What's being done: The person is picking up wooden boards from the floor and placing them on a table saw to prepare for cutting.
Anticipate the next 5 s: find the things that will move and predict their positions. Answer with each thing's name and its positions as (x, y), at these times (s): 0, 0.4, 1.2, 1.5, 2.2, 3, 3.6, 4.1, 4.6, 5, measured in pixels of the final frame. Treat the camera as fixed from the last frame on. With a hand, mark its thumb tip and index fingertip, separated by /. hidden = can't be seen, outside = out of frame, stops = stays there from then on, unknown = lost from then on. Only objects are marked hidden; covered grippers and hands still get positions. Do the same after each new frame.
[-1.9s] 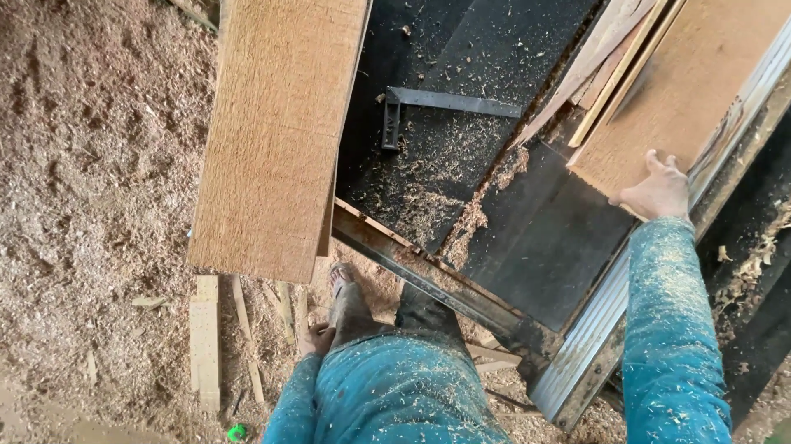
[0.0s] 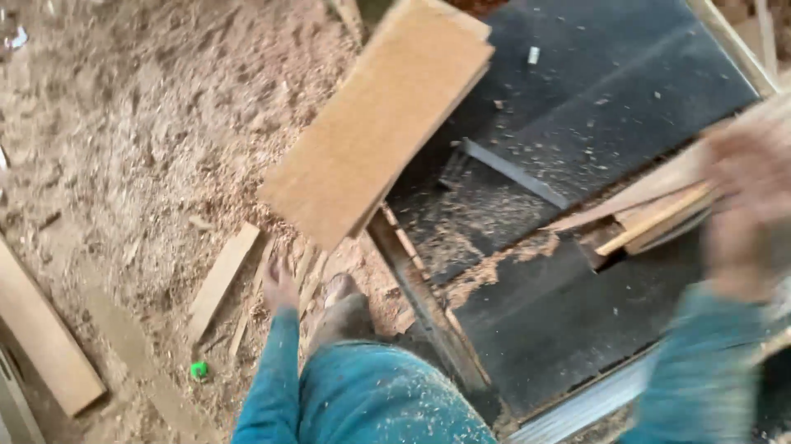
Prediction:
golden-brown wooden board: (376, 122) (375, 127) (448, 332) (451, 391) (531, 350) (564, 330) (591, 314) (623, 297) (644, 293) (669, 278)
left hand: (283, 263)/(277, 260) (279, 202)/(265, 189) (297, 380)/(343, 322) (317, 411)/(364, 403) (399, 380)/(452, 359) (356, 352)/(374, 344) (293, 306)/(292, 295) (286, 313)/(285, 303) (293, 313)/(293, 305) (298, 312)/(296, 305)

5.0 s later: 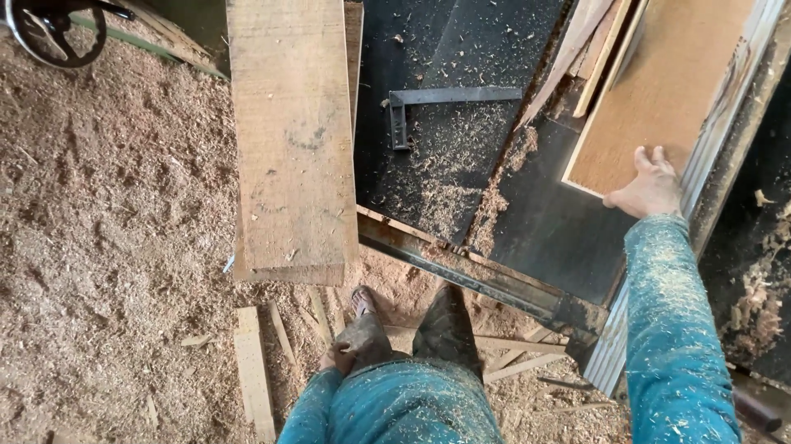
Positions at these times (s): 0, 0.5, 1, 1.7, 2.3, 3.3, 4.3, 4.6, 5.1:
golden-brown wooden board: (667, 89) (675, 53) (697, 12) outside outside hidden hidden hidden hidden
pale wooden board with a dark smudge: (293, 128) (293, 128) (293, 128) (293, 128) (293, 128) (289, 127) (553, 301) (566, 280) (573, 246)
left hand: (359, 349)/(351, 344) (363, 347)/(356, 343) (375, 339)/(366, 337) (394, 331)/(385, 329) (391, 348)/(383, 346) (296, 264)/(268, 241) (456, 392)/(485, 354) (466, 364)/(497, 321) (489, 339)/(514, 293)
right hand: (605, 202)/(642, 145) (619, 164)/(656, 107) (635, 130)/(670, 73) (657, 77)/(695, 19) outside (360, 196)/(376, 212) (548, 387)/(537, 387) (538, 396)/(568, 385) (522, 353)/(547, 306)

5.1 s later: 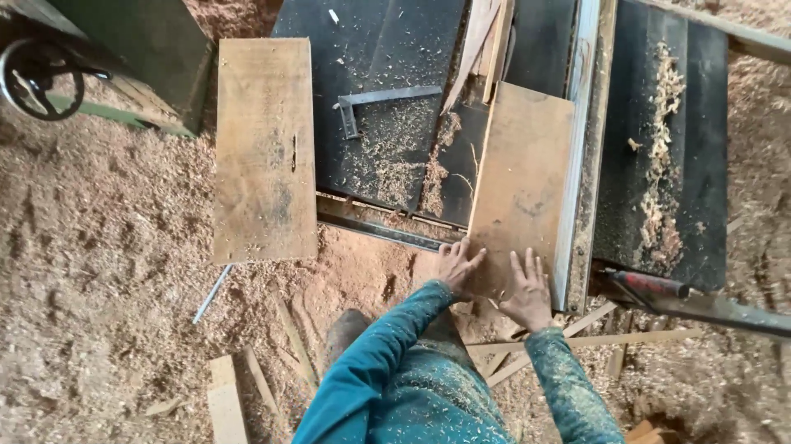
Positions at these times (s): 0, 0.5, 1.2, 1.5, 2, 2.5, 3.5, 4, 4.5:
pale wooden board with a dark smudge: (519, 195) (523, 170) (528, 151) (525, 151) (526, 138) (537, 94) (534, 57) (533, 35) (538, 9)
left hand: (472, 300)/(484, 253) (473, 274)/(489, 230) (478, 240)/(486, 232) (463, 236)/(469, 219) (350, 358)/(344, 357) (350, 357)/(345, 350) (348, 351)/(347, 347) (358, 345)/(354, 344) (369, 333)/(361, 341)
right hand: (502, 300)/(512, 252) (512, 278)/(516, 228) (520, 253)/(526, 204) (524, 241)/(532, 193) (519, 208)/(532, 159) (528, 191)/(538, 143) (527, 144)/(538, 99) (529, 121)/(540, 77) (530, 102)/(541, 60)

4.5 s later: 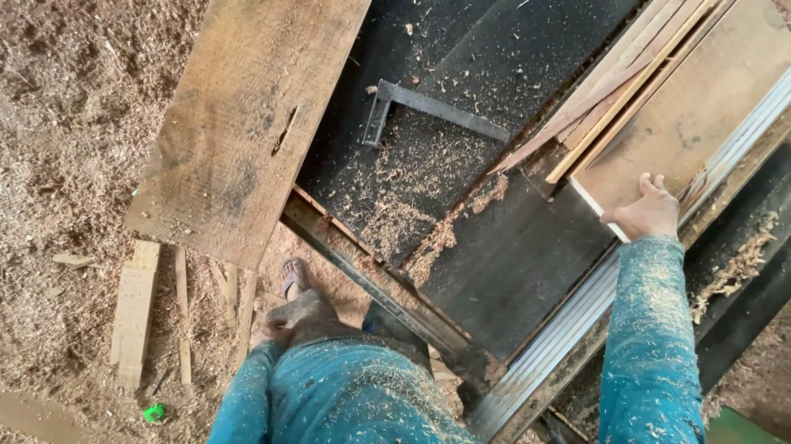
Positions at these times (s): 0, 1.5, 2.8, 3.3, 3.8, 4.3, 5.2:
weathered wooden board with a dark crack: (247, 117) (247, 117) (423, 363) (469, 332) (500, 298) (518, 278) (555, 235)
left hand: (297, 323)/(288, 322) (185, 247)/(201, 243) (317, 421)/(339, 365) (354, 388)/(390, 363) (388, 359)/(428, 327) (409, 342)/(445, 313) (430, 325)/(467, 297)
right hand: (600, 216)/(647, 173) (503, 192)/(484, 158) (396, 437)/(387, 430) (429, 411)/(437, 409) (414, 389)/(459, 357) (442, 376)/(481, 337) (475, 335)/(520, 295)

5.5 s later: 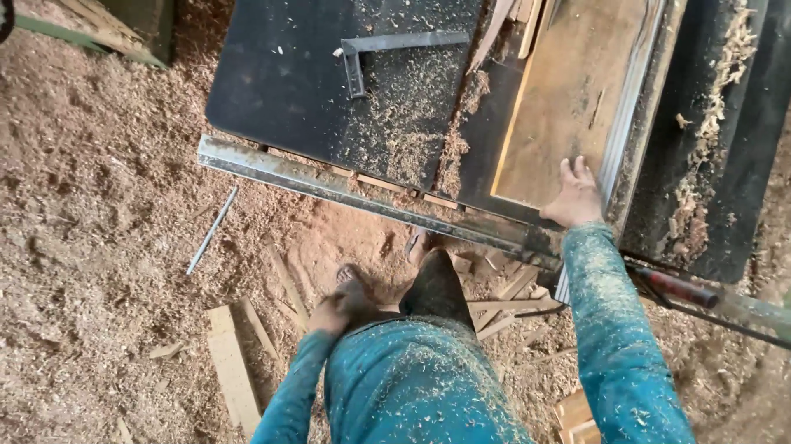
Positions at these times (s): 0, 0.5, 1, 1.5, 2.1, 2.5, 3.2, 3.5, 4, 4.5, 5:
weathered wooden board with a dark crack: (570, 96) (576, 78) (581, 60) (585, 44) (591, 22) (594, 10) outside outside outside outside outside
left hand: (355, 310)/(352, 298) (336, 328)/(332, 323) (337, 326)/(332, 326) (337, 327)/(332, 326) (337, 325)/(331, 326) (341, 329)/(332, 327) stops
right hand: (538, 214)/(564, 160) (548, 198)/(572, 142) (553, 183)/(575, 128) (556, 169)/(578, 114) (558, 152)/(583, 96) (560, 140)/(585, 86) (565, 121)/(591, 66) (568, 114)/(593, 60) (570, 107)/(595, 52) (573, 100)/(598, 46) (574, 93)/(599, 37)

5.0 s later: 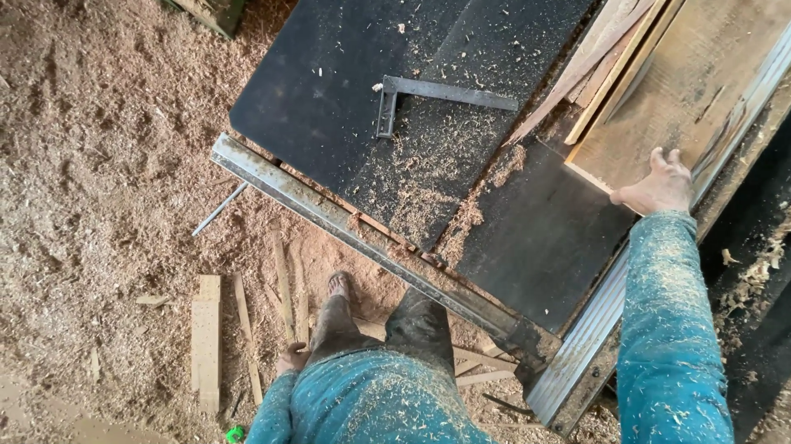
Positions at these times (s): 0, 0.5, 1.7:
weathered wooden board with a dark crack: (687, 83) (694, 81) (730, 46)
left hand: (311, 350)/(307, 343) (315, 353)/(310, 345) (339, 332)/(335, 326)
right hand: (614, 197)/(660, 147) (621, 191)/(667, 140) (633, 172)/(681, 121)

